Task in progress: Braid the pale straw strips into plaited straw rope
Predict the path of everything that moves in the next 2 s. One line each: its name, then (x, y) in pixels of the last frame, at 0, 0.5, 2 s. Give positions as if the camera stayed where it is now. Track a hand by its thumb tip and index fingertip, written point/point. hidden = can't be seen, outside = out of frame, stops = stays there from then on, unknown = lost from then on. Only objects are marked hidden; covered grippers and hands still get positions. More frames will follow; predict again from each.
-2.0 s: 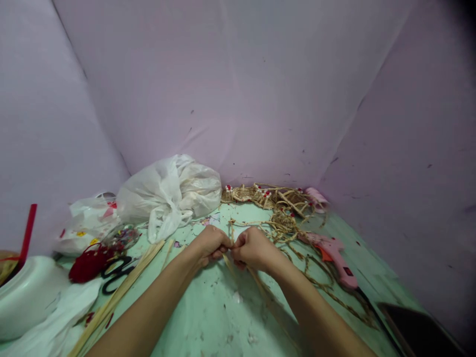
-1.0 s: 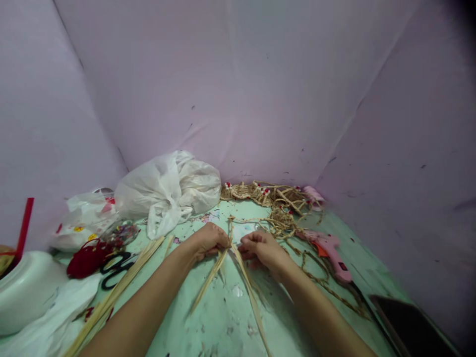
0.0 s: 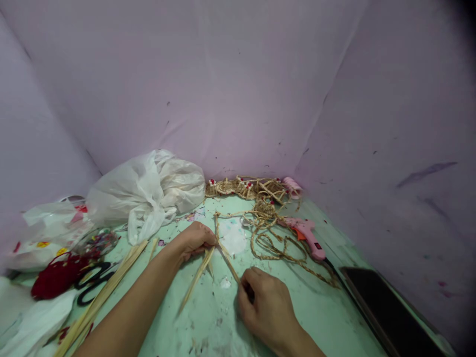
right hand: (246, 288)/(243, 293) (246, 290)/(244, 294) (214, 243)/(219, 246)

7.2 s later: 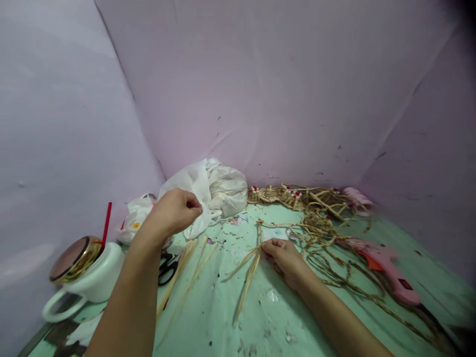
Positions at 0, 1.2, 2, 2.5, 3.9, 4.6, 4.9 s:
single pale straw strip: (190, 283) (242, 280) (268, 291) (277, 296) (275, 293) hidden hidden
left hand: (201, 213)/(200, 217) (258, 244)/(256, 252) (259, 249)/(257, 250) (258, 260)/(254, 260) (261, 247)/(259, 247) (263, 254)/(262, 257) (262, 258)/(262, 259)

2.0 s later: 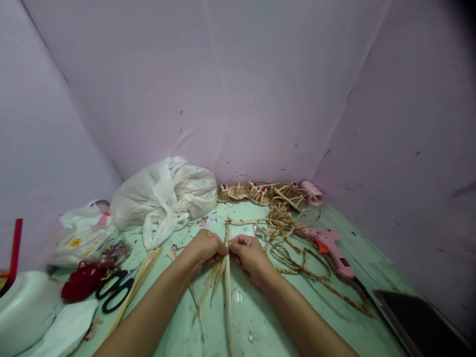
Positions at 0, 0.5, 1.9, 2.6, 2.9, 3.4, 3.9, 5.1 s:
single pale straw strip: (228, 297) (237, 301) (238, 297) hidden hidden hidden hidden hidden
left hand: (224, 252)/(221, 253) (223, 264)/(219, 265) (226, 250)/(224, 250) (230, 256)/(228, 259) (228, 260)/(229, 261) (227, 262)/(227, 262) (230, 252)/(222, 251) (229, 248)/(224, 250)
right hand: (231, 248)/(231, 249) (230, 248)/(232, 249) (229, 248)/(232, 251) (231, 252)/(233, 257) (230, 254)/(234, 259) (232, 255)/(234, 259) (235, 256)/(231, 262) (265, 283)/(261, 280)

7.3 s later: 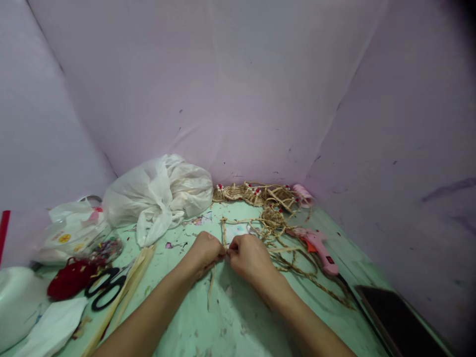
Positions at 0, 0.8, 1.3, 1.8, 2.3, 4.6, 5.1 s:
pale straw braid with loose strip ends: (226, 251) (224, 253) (223, 252) (223, 240) (227, 252) (235, 262) (223, 260)
left hand: (224, 255)/(220, 252) (223, 254)/(215, 255) (217, 257)/(216, 261) (232, 269)/(229, 271) (228, 255)/(228, 259) (233, 267)/(232, 256) unknown
right hand: (233, 253)/(231, 256) (234, 245)/(231, 244) (228, 257)/(229, 258) (228, 256)/(229, 258) (227, 252)/(229, 255) (226, 262)/(232, 262) (219, 263)/(228, 266)

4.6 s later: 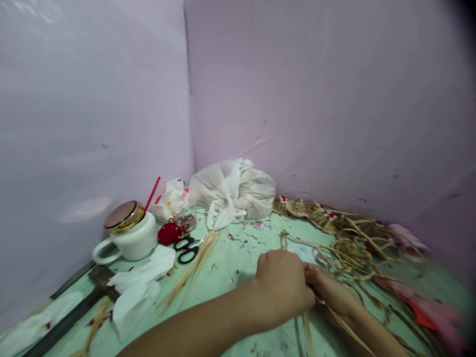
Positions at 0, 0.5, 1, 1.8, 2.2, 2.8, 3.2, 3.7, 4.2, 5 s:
pale straw braid with loose strip ends: (303, 278) (287, 270) (285, 272) (286, 268) (292, 275) (287, 268) (286, 269) (288, 269) (288, 261) (284, 267)
right hand: (291, 273)/(296, 277) (284, 270)/(291, 279) (284, 274)/(288, 279) (289, 273)/(290, 277) (298, 277)/(297, 284) (281, 284)/(281, 285) (287, 269)/(284, 273) (288, 274)/(289, 276) (292, 277)/(293, 275) (288, 274)/(283, 274)

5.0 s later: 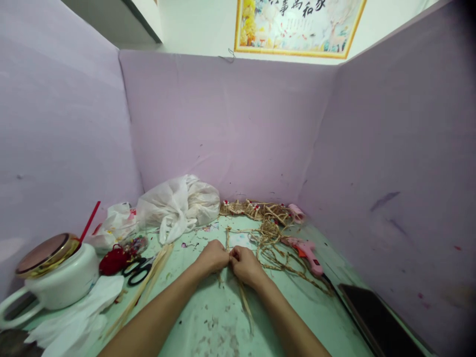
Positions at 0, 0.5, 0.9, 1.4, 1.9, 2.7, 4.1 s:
right hand: (232, 259)/(229, 261) (233, 260)/(229, 263) (233, 259)/(228, 262) (235, 259)/(231, 262) (228, 263)/(229, 264) (238, 250)/(235, 248) (231, 258)/(234, 263)

